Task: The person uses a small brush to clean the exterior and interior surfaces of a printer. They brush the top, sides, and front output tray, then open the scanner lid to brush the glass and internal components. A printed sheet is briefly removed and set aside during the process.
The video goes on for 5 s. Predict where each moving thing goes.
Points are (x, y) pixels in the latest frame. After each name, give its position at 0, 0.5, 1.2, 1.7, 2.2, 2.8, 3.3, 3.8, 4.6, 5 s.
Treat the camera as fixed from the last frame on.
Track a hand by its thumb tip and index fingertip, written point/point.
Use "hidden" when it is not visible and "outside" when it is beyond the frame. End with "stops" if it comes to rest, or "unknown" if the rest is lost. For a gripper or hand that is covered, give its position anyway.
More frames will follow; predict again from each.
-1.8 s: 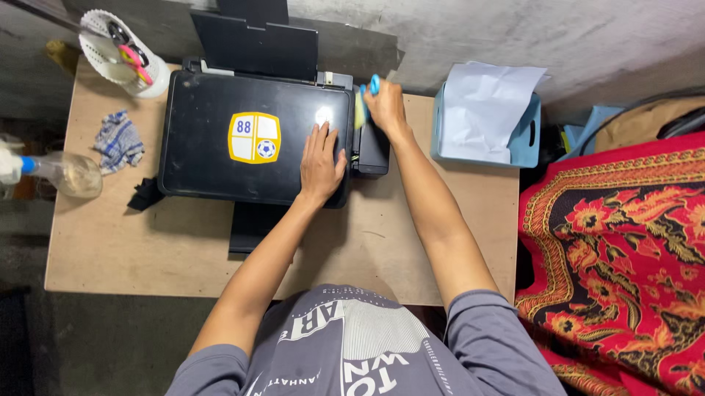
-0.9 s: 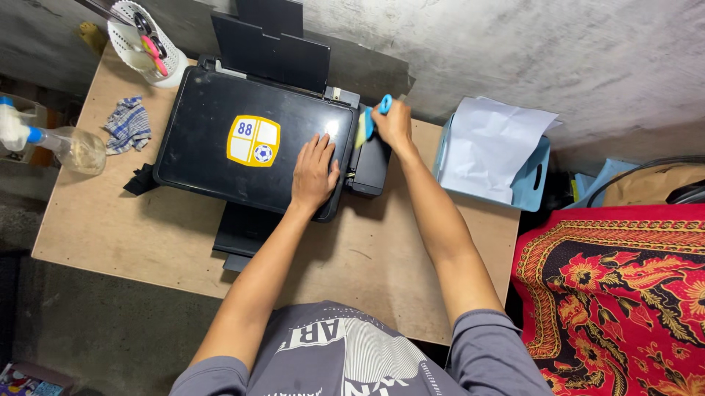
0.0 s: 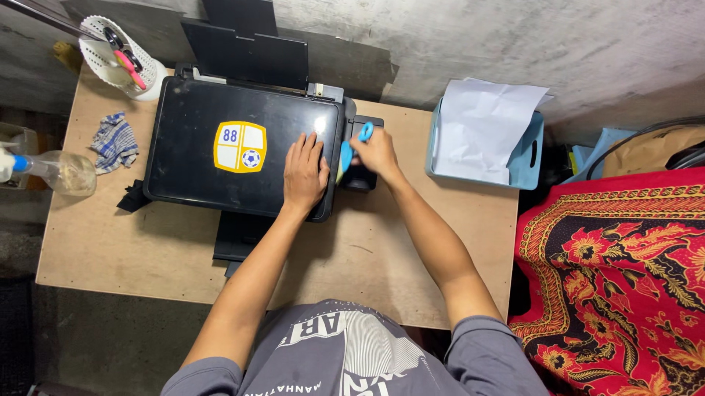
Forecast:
small blue brush: (347, 154) (373, 94) (362, 195) (360, 126) (355, 219) (353, 136) (365, 210) (361, 130) (387, 123) (356, 152)
right hand: (353, 139)/(353, 143) (377, 103)/(382, 91) (374, 194)/(367, 186) (368, 126)/(366, 120) (365, 215)/(356, 209) (360, 142)/(358, 131) (381, 208)/(370, 199) (368, 134)/(365, 123) (397, 129)/(393, 118) (365, 150)/(359, 146)

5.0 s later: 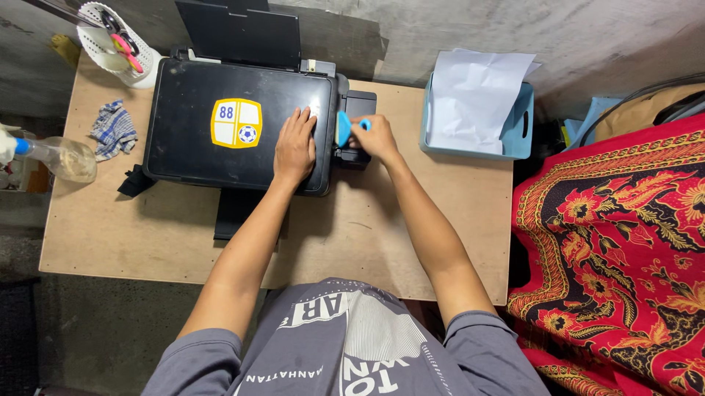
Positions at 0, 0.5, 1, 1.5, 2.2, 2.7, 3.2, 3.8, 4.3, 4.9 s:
small blue brush: (345, 129) (366, 111) (346, 139) (371, 113) (348, 164) (373, 106) (347, 144) (371, 105) (345, 143) (369, 125)
right hand: (353, 126)/(347, 123) (375, 110)/(367, 103) (354, 134)/(346, 129) (383, 120)/(378, 107) (361, 173)/(355, 167) (382, 113)/(380, 104) (356, 144)/(347, 137) (381, 112)/(373, 100) (352, 148)/(347, 139) (382, 134)/(374, 120)

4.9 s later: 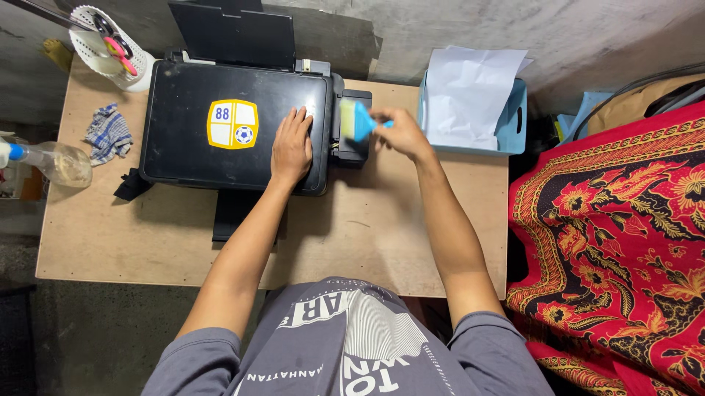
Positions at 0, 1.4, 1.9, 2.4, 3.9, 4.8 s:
small blue brush: (362, 122) (349, 106) (338, 180) (364, 103) (353, 137) (359, 116)
right hand: (376, 130)/(367, 117) (355, 116)/(353, 98) (342, 181)/(334, 174) (373, 114)/(370, 96) (373, 147)/(367, 141) (370, 125)/(365, 117)

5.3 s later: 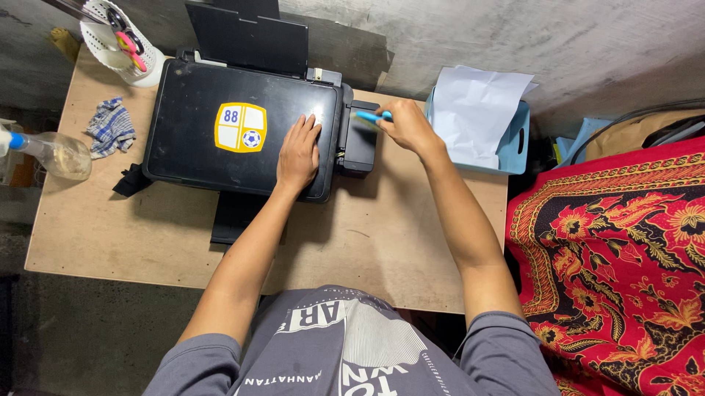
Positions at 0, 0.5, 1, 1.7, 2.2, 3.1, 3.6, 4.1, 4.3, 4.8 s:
small blue brush: (369, 118) (354, 146) (377, 117) (349, 151) (405, 118) (399, 136) (380, 174) (391, 131) (380, 133) (398, 164)
left hand: (313, 145)/(318, 124) (314, 145)/(319, 124) (315, 144)/(320, 124) (314, 145)/(318, 124) (309, 143)/(315, 122) (314, 140)/(317, 122) (360, 174)/(365, 147) (356, 170)/(367, 148) stops
right hand: (380, 122)/(378, 114) (368, 157)/(360, 153) (388, 120)/(385, 113) (360, 155)/(355, 149) (410, 124)/(413, 119) (406, 150)/(402, 136) (390, 182)/(385, 174) (400, 147)/(395, 133) (389, 146)/(384, 130) (414, 173)/(402, 166)

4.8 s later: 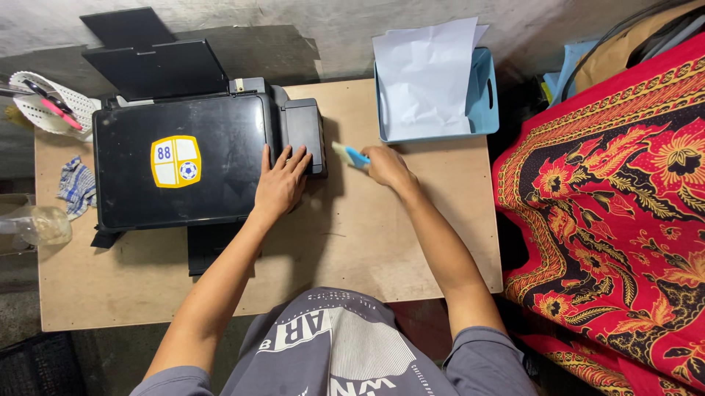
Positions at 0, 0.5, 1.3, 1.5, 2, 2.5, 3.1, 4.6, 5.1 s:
small blue brush: (355, 156) (325, 148) (315, 206) (306, 198) (312, 203) (296, 199) (310, 202) (300, 200) (311, 182)
left hand: (304, 176)/(308, 153) (300, 175)/(303, 154) (277, 178)/(274, 158) (268, 179)/(268, 160) stops
right hand: (374, 162)/(361, 157) (341, 157)/(332, 146) (326, 201)/(323, 197) (320, 192)/(317, 187) (336, 203)/(334, 194) (322, 188)/(317, 187) (338, 195)/(334, 195) (324, 187)/(322, 186) (343, 177)/(340, 170)

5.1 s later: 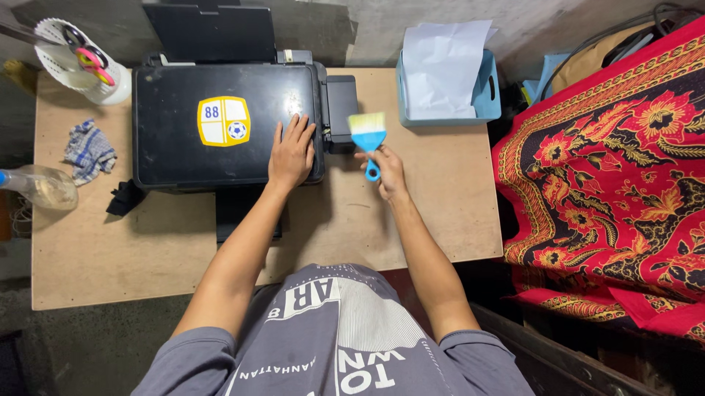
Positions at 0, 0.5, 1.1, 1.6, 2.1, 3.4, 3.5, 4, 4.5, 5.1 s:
small blue brush: (369, 140) (376, 157) (377, 156) (377, 156) (377, 156) (395, 121) (383, 102) (344, 92) (356, 86) (338, 120)
black printer ink tank cover: (342, 106) (342, 106) (341, 101) (351, 95) (371, 108) stops
right hand: (371, 153)/(366, 147) (376, 174)/(377, 159) (326, 132)/(345, 101) (348, 117)/(358, 98) (385, 125)/(379, 117) (400, 127)/(405, 122) (394, 107)/(399, 102) (334, 101)/(339, 98) (351, 93)/(362, 97) (336, 131)/(340, 126)

